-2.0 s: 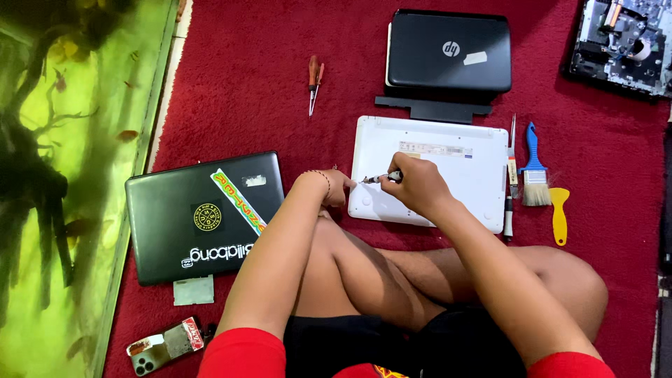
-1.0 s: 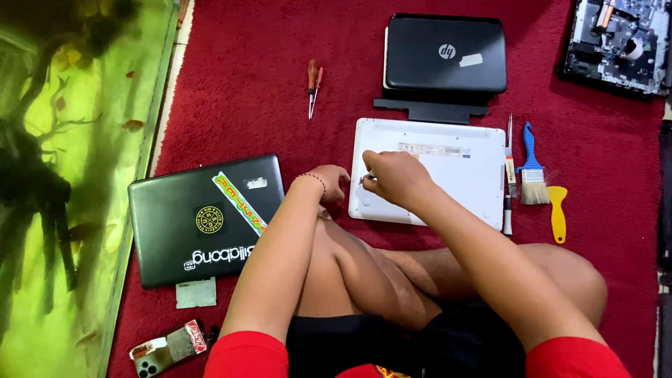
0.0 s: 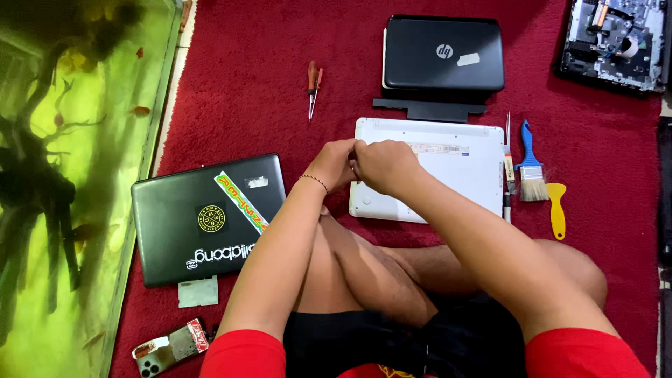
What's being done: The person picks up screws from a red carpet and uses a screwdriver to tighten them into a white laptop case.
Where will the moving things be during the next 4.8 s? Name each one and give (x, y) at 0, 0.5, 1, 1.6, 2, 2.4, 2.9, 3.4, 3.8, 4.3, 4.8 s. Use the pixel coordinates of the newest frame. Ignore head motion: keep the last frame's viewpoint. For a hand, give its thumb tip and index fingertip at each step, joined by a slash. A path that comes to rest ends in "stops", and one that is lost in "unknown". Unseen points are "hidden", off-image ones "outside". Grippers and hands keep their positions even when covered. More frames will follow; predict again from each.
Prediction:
left hand: (360, 172)/(359, 161) (365, 179)/(363, 130) (365, 176)/(366, 132) (365, 173)/(364, 123) (363, 175)/(363, 125) (366, 178)/(364, 124) (362, 172)/(364, 125) (338, 177)/(348, 154) (330, 169)/(336, 164) (332, 165)/(336, 165) (337, 159)/(339, 159)
right hand: (362, 165)/(370, 156) (363, 166)/(363, 137) (367, 165)/(372, 157) (368, 163)/(377, 155) (362, 166)/(367, 149) (370, 162)/(373, 158) (357, 162)/(366, 148) (365, 168)/(375, 160) (358, 174)/(368, 155) (362, 173)/(373, 156) (358, 176)/(365, 160)

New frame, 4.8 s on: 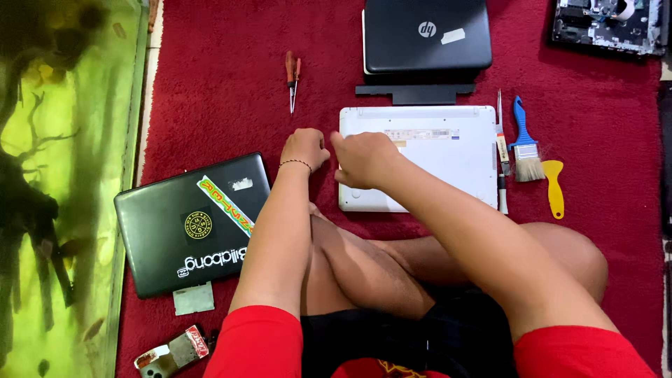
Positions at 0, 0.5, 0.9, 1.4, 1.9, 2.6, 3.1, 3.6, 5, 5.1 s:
black and silver precision screwdriver: hidden hidden hidden hidden (438, 154) (464, 157) (465, 157) (480, 159) (517, 170) (517, 170)
tiny screw: hidden hidden hidden hidden (371, 133) (411, 152) (410, 153) (424, 155) hidden hidden
left hand: (320, 152)/(323, 152) (327, 150)/(331, 145) (327, 146)/(333, 141) (328, 147)/(333, 143) (369, 139)/(371, 129) (406, 153)/(407, 145) (407, 155)/(409, 146) (416, 154)/(420, 132) (467, 187)/(482, 175) (467, 188)/(482, 173)
right hand: (340, 169)/(346, 152) (341, 160)/(350, 154) (348, 157)/(351, 151) (352, 164)/(361, 159) (453, 152)/(457, 145) (479, 157)/(487, 154) (479, 159)/(486, 155) (495, 163)/(503, 152) (519, 173)/(534, 165) (519, 173)/(533, 165)

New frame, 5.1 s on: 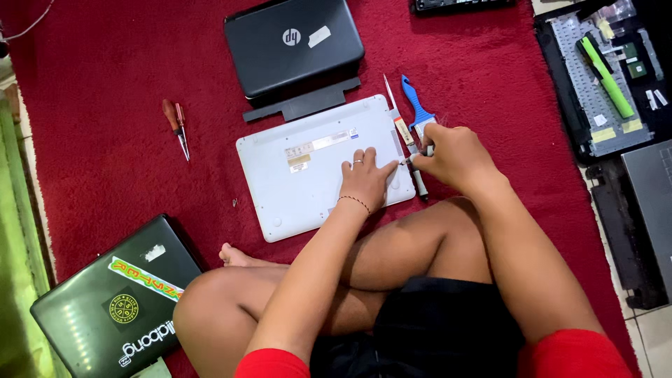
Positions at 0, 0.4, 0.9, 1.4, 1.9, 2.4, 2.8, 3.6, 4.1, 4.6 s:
black and silver precision screwdriver: (418, 156) (405, 160) (401, 152) (403, 150) (405, 151) (401, 150) (404, 150) (405, 160) (396, 164) (315, 185)
left hand: (385, 184)/(395, 164) (410, 175)/(389, 133) (409, 166)/(401, 113) (410, 148)/(403, 103) (420, 160)/(405, 101) (414, 158)/(400, 109) (421, 157)/(408, 105) (348, 186)/(351, 143) (225, 204)/(228, 193) (233, 201)/(241, 195)
right hand: (420, 159)/(431, 147) (408, 154)/(422, 146) (402, 154)/(414, 136) (412, 143)/(421, 142) (413, 145)/(423, 135) (407, 149)/(417, 133) (412, 140)/(422, 137) (411, 157)/(419, 147) (394, 160)/(405, 143) (319, 188)/(329, 178)

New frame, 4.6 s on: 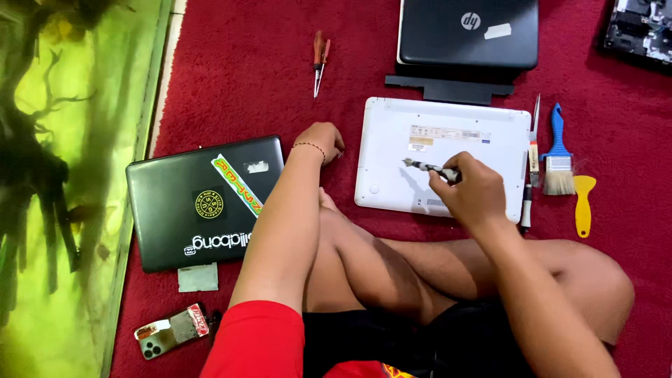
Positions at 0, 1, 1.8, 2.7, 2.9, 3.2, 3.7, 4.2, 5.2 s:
black and silver precision screwdriver: (433, 169) (472, 164) (473, 168) (470, 169) (445, 179) (396, 195) (382, 196) (373, 195) hidden
tiny screw: hidden (416, 144) (421, 152) (410, 151) (394, 170) (362, 194) hidden hidden hidden
left hand: (336, 151)/(344, 149) (409, 150)/(414, 141) (418, 157)/(423, 148) (408, 142)/(413, 124) (369, 160)/(367, 152) (346, 186)/(348, 184) (350, 201)/(357, 201) (357, 177)/(360, 165) (362, 199)/(375, 146)
right hand: (436, 174)/(450, 169) (489, 168)/(497, 166) (487, 171)/(499, 172) (483, 174)/(496, 170) (457, 180)/(470, 173) (400, 195)/(409, 190) (385, 196)/(395, 192) (369, 199)/(379, 187) (360, 196)/(365, 183)

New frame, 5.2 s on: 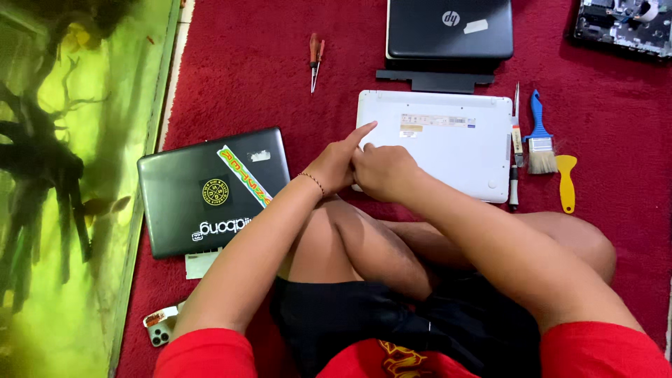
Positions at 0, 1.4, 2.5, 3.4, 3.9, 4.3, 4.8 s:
left hand: (363, 178)/(373, 126) (362, 185)/(359, 172) (368, 170)/(364, 169) (328, 143)/(331, 148) (331, 145)/(332, 145) (335, 144)/(337, 142) (330, 123)/(329, 120)

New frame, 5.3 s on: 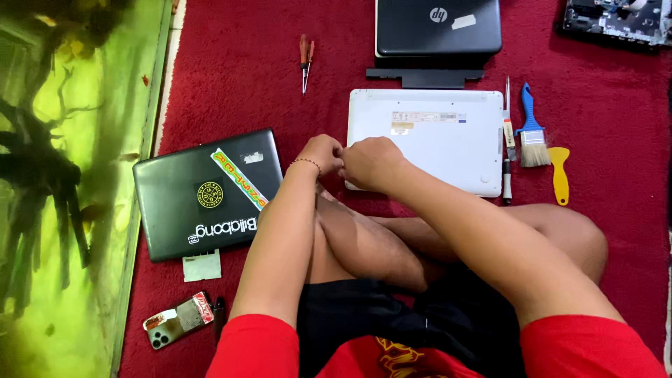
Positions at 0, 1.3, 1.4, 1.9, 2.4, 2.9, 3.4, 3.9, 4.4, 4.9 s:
black and silver precision screwdriver: hidden hidden hidden hidden (391, 158) (439, 149) (436, 151) (444, 156) (434, 173) (432, 175)
tiny screw: hidden hidden hidden hidden (360, 153) (390, 147) (390, 149) (402, 162) (406, 178) (405, 180)
left hand: (341, 166)/(345, 163) (338, 163)/(349, 166) (337, 163)/(345, 166) (338, 156)/(345, 162) (357, 155)/(361, 150) (386, 153)/(387, 143) (388, 154)/(387, 144) (396, 172)/(402, 145) (388, 192)/(392, 189) (389, 190)/(391, 191)
right hand: (349, 172)/(359, 166) (352, 173)/(352, 162) (355, 169)/(356, 161) (350, 168)/(348, 160) (394, 158)/(400, 145) (447, 150)/(457, 147) (448, 149)/(457, 146) (453, 155)/(460, 146) (433, 174)/(445, 169) (430, 174)/(440, 171)

